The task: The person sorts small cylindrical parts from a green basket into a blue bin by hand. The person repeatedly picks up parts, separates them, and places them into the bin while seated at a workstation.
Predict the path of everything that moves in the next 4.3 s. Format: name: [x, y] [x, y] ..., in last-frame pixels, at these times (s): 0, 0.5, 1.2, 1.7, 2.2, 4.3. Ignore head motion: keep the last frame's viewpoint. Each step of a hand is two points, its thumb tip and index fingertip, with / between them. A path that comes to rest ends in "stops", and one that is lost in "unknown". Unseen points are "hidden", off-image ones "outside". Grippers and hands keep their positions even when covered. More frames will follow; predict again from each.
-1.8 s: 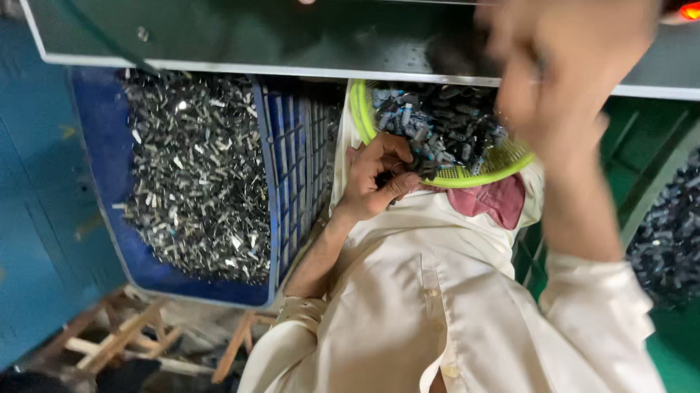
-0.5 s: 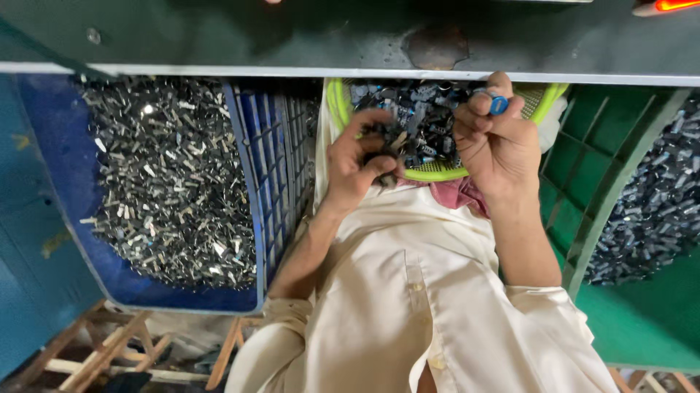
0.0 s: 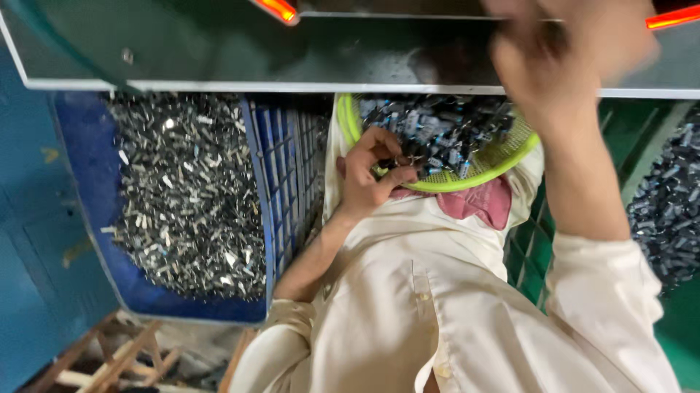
grey cylinder with blue tip: hidden hidden [421, 137] [519, 27] hidden hidden
bunch of black-headed keys: [387, 165] [398, 166] hidden hidden [369, 160] [381, 161]
left hand: [415, 171]/[397, 153] [398, 152]/[383, 144] [410, 156]/[403, 130] [380, 151]/[385, 149] [390, 148]/[394, 147] [408, 160]/[394, 138]
right hand: [506, 1]/[528, 3] [482, 1]/outside [432, 145]/[456, 128] [521, 35]/[551, 21] [520, 49]/[522, 31] unknown

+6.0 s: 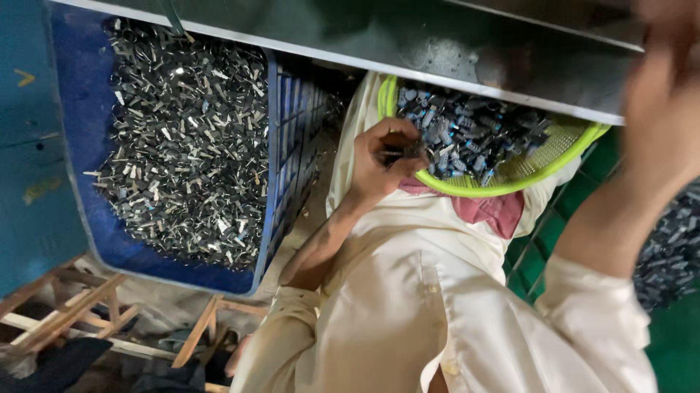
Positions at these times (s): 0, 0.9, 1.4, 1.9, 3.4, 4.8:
bunch of black-headed keys: [394, 154] [413, 167] hidden hidden hidden hidden
left hand: [426, 162]/[416, 136] [407, 176]/[406, 167] [120, 220]/[78, 220] [245, 110]/[226, 99] [454, 179]/[452, 164] [451, 207]/[449, 209]
right hand: [597, 66]/[630, 38] [581, 129]/[600, 136] unknown

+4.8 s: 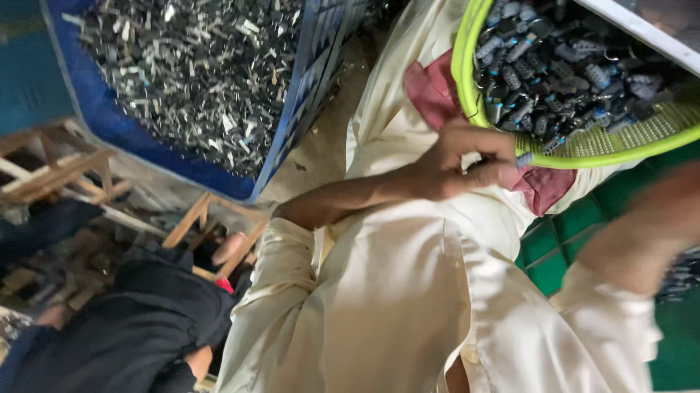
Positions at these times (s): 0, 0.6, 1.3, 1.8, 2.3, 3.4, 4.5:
grey cylinder with blue tip: [524, 159] [543, 146] hidden hidden hidden hidden hidden
bunch of black-headed keys: hidden hidden hidden hidden hidden [484, 91] [486, 133]
left hand: [509, 173]/[502, 173] [516, 149]/[521, 135] [335, 52]/[383, 48] [501, 105]/[510, 95] [509, 98]/[531, 90] [515, 119]/[517, 90] [527, 157]/[546, 143]
right hand: [615, 136]/[631, 107] [533, 142]/[570, 148] [681, 82]/outside unknown

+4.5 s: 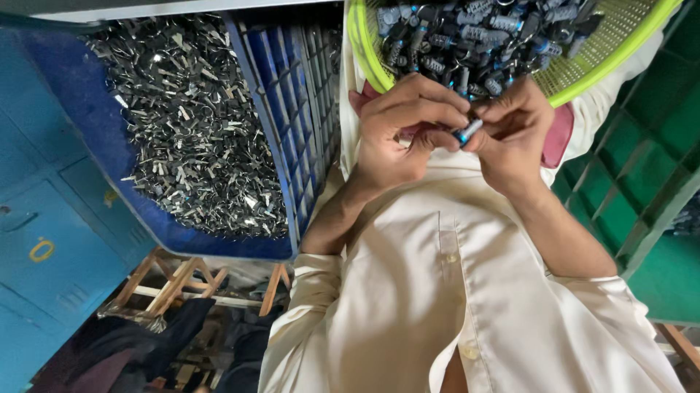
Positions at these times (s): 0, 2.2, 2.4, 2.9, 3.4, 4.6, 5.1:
left hand: [462, 134]/[465, 116] outside outside [589, 369]/[593, 360] [496, 169]/[482, 131] [401, 84]/[404, 70] [443, 47]/[454, 29]

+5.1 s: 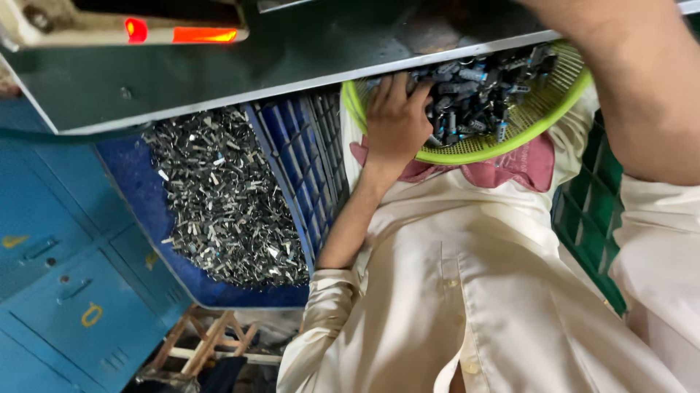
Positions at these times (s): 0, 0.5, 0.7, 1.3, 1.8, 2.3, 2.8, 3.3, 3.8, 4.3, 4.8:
lime green plastic basket: [468, 98] [468, 98] [468, 98] [468, 98] [468, 98] [468, 98] [468, 98] [468, 98] [447, 91] [457, 91] [467, 100]
grey cylinder with blue tip: hidden [436, 114] [431, 118] [457, 112] [519, 84] [520, 58] hidden hidden hidden hidden hidden
left hand: [426, 98]/[431, 84] [426, 130]/[426, 117] [425, 127]/[418, 118] [388, 181]/[384, 174] [428, 123]/[437, 100] [428, 93]/[431, 79] [408, 130]/[417, 117] [398, 144]/[424, 120] [383, 140]/[379, 130] [393, 158]/[396, 150] [387, 164]/[406, 144]

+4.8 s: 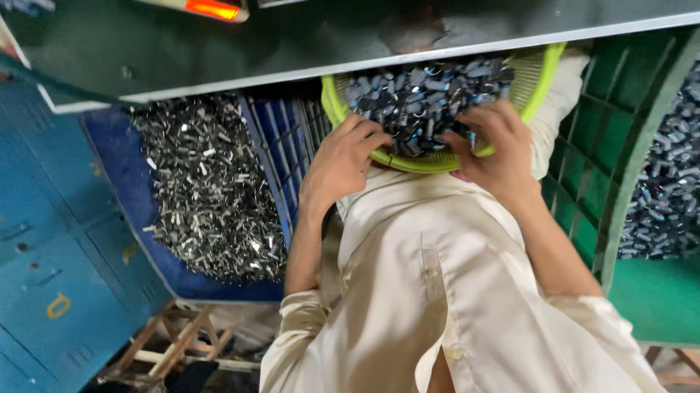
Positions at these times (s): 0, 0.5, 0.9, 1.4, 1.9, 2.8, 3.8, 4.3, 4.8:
grey cylinder with blue tip: hidden hidden [438, 116] [443, 110] [406, 133] hidden hidden hidden hidden
bunch of black-headed keys: hidden hidden hidden [341, 126] [333, 124] [318, 122] hidden hidden hidden
left hand: [366, 159]/[383, 142] [404, 150]/[400, 124] [410, 140]/[415, 124] [377, 146]/[358, 117] [409, 137]/[406, 117] [295, 137]/[321, 114] [367, 186]/[354, 174] [387, 138]/[384, 127] [390, 142]/[394, 129]
right hand: [453, 137]/[467, 121] [456, 126]/[449, 119] [437, 124]/[458, 108] [433, 113]/[444, 94] [428, 130]/[426, 121] unknown

